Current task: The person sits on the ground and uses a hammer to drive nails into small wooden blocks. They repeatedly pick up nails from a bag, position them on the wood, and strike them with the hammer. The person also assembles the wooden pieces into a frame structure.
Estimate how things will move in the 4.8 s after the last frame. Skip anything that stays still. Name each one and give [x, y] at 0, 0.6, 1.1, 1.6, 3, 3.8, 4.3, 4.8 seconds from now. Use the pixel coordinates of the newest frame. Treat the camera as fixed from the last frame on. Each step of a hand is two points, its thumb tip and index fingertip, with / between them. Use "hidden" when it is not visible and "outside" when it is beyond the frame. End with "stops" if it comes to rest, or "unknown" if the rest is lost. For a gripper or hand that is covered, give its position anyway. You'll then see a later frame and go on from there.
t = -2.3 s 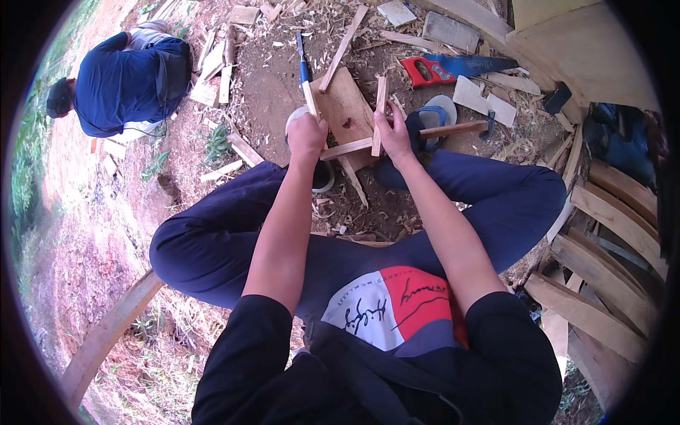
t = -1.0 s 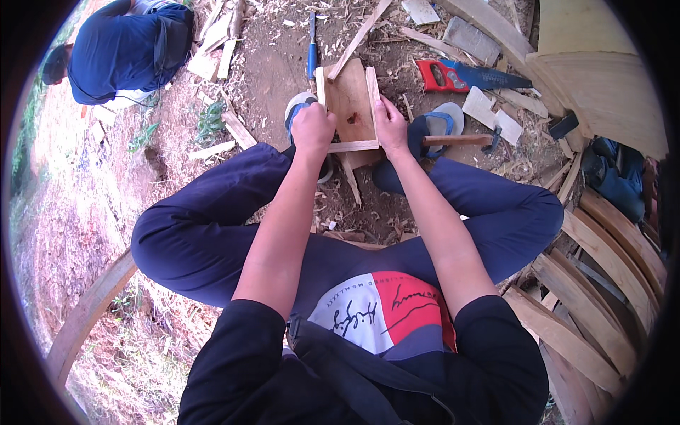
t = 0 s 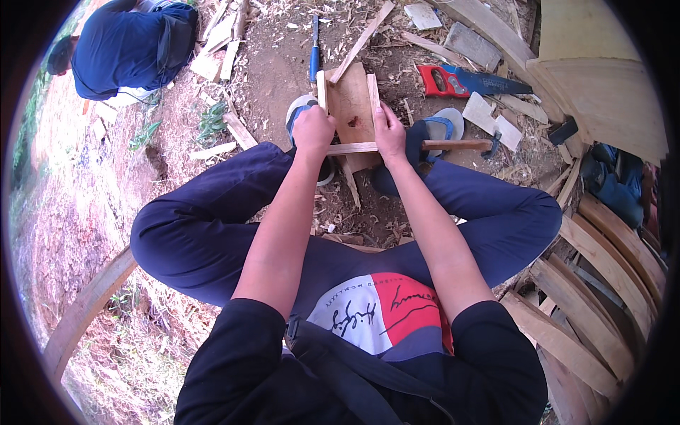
L-shaped wooden assembly: [327, 123] [323, 122] [343, 127] [344, 101] [376, 121] [402, 121] [405, 218] [395, 306]
small rectangular wooden block: [375, 106] [371, 107] [407, 93] [442, 106] [457, 146] stops
left hand: [328, 117]/[320, 120] [331, 111]/[318, 107] [343, 120]/[355, 99] [333, 84]/[332, 74] [351, 101]/[345, 119] [408, 153]/[390, 97] [403, 262]/[391, 169] [386, 323]/[378, 288]
right hand: [378, 108]/[380, 102] [369, 114]/[375, 105] [418, 95]/[408, 85] [432, 120]/[450, 95] [406, 108]/[401, 110] [444, 104]/[428, 97] [447, 249]/[479, 188] [393, 314]/[403, 271]

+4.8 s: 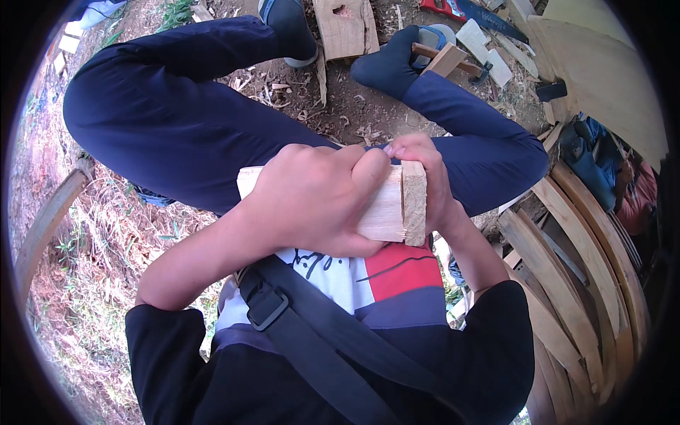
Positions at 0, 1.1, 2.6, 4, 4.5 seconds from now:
L-shaped wooden assembly: [382, 204] [359, 51] [344, 45] [363, 50] [388, 21]
left hand: [369, 229]/[362, 171] [160, 128]/[164, 126] [182, 131]/[180, 128] [339, 347]/[355, 343] [352, 373]/[363, 371]
right hand: [375, 221]/[398, 152] [411, 67]/[421, 16] [395, 56]/[393, 10] [350, 72]/[389, 29] [392, 10]/[377, 12]

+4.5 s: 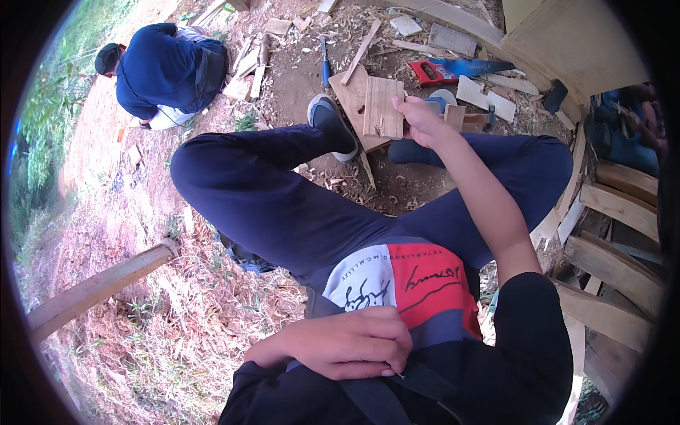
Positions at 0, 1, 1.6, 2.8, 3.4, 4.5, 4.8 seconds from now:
L-shaped wooden assembly: [384, 108] [375, 118] [376, 115] [367, 96] [360, 103] [368, 78] [368, 78]
claw hammer with wooden handle: [469, 119] [469, 119] [469, 119] [416, 87] [422, 84] [430, 92] [449, 91]
thin metal nail: [401, 375] hidden hidden hidden hidden [371, 95] [373, 97]
left hand: [392, 374]/[402, 371] [396, 351]/[395, 346] [346, 92]/[347, 96] [368, 70]/[364, 66] [368, 68]/[365, 66] [371, 79]/[371, 81] [379, 86]/[372, 89]
right hand: [393, 99]/[386, 104] [376, 111]/[379, 118] [435, 110]/[432, 122] [399, 116]/[407, 119] [397, 102]/[404, 112] [409, 102]/[413, 108] [427, 103]/[431, 111]

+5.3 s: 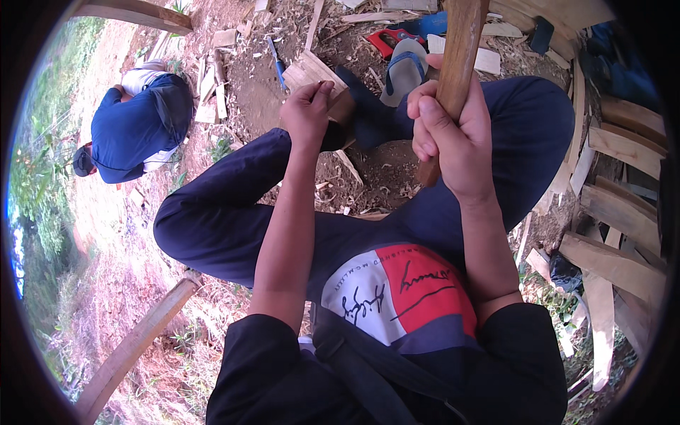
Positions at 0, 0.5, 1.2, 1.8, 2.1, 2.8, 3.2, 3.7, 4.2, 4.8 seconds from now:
L-shaped wooden assembly: [317, 81] [317, 81] [317, 81] [317, 81] [317, 81] [317, 81] [317, 81] [317, 81] [336, 80] [336, 86]
claw hammer with wooden handle: [458, 64] [406, 98] [388, 101] [390, 102] [388, 103] [392, 90] [401, 90] [402, 91] [397, 78] [340, 62]
thin metal nail: [331, 96] [339, 92] [339, 90] [339, 88] [337, 89] [338, 86] [340, 85] [338, 83] [328, 83] [328, 83]
left hand: [330, 85]/[324, 87] [339, 83]/[334, 83] [341, 86]/[337, 84] [344, 87]/[339, 86] [343, 87]/[338, 84] [346, 89]/[341, 85] [349, 92]/[342, 87] [347, 88]/[341, 82] [294, 61]/[304, 68] [309, 58]/[317, 62]
right hand: [435, 86]/[427, 68] [417, 125]/[411, 129] [405, 134]/[411, 130] [408, 125]/[416, 123] [405, 129]/[414, 125] [406, 123]/[414, 119] [410, 129]/[418, 121] [413, 134]/[420, 125] [385, 122]/[401, 109] [344, 88]/[358, 86]

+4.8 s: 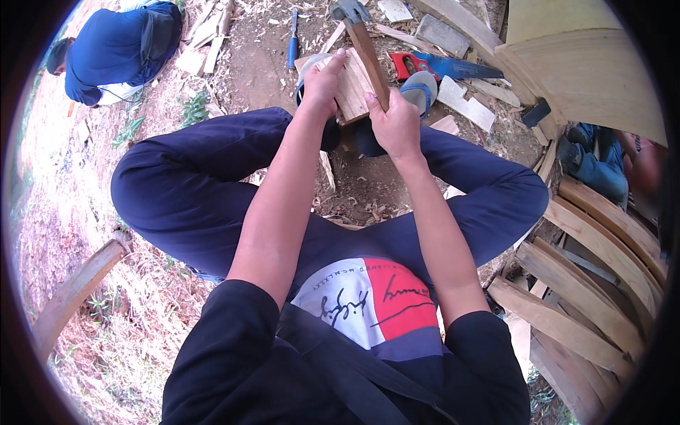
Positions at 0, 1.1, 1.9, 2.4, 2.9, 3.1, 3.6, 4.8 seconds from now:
L-shaped wooden assembly: [351, 87] [351, 87] [363, 73] stops
claw hammer with wooden handle: [371, 69] [431, 87] [434, 111] [439, 109] [437, 105] [434, 104] [431, 108] [427, 110]
left hand: [343, 51]/[345, 57] [342, 59]/[345, 61] [321, 68]/[289, 44] [203, 215]/[204, 214] [218, 215]/[212, 214] stops
right hand: [369, 96]/[380, 99] [415, 119]/[415, 122] [422, 116]/[422, 122] [428, 109]/[430, 117] [425, 107]/[426, 113] [421, 108]/[424, 114] [422, 110]/[424, 116] [418, 112]/[420, 119]

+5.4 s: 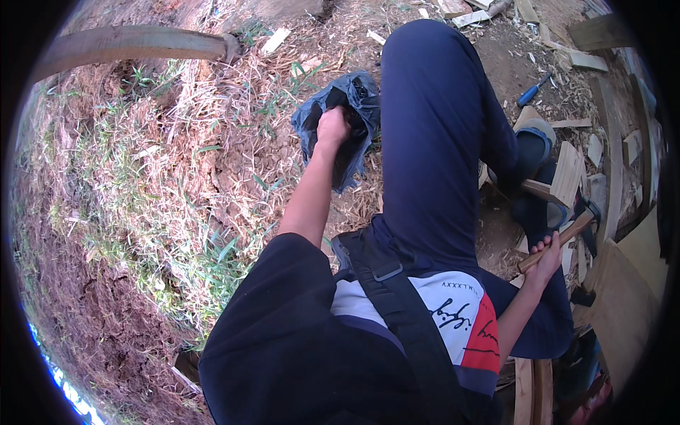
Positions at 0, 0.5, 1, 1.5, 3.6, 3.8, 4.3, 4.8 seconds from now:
left hand: [346, 117]/[344, 114] [332, 107]/[334, 112] [349, 115]/[346, 112] [336, 108]/[336, 107] [469, 160]/[461, 143] [466, 158]/[459, 143] [445, 166]/[435, 157] [521, 223]/[516, 221]

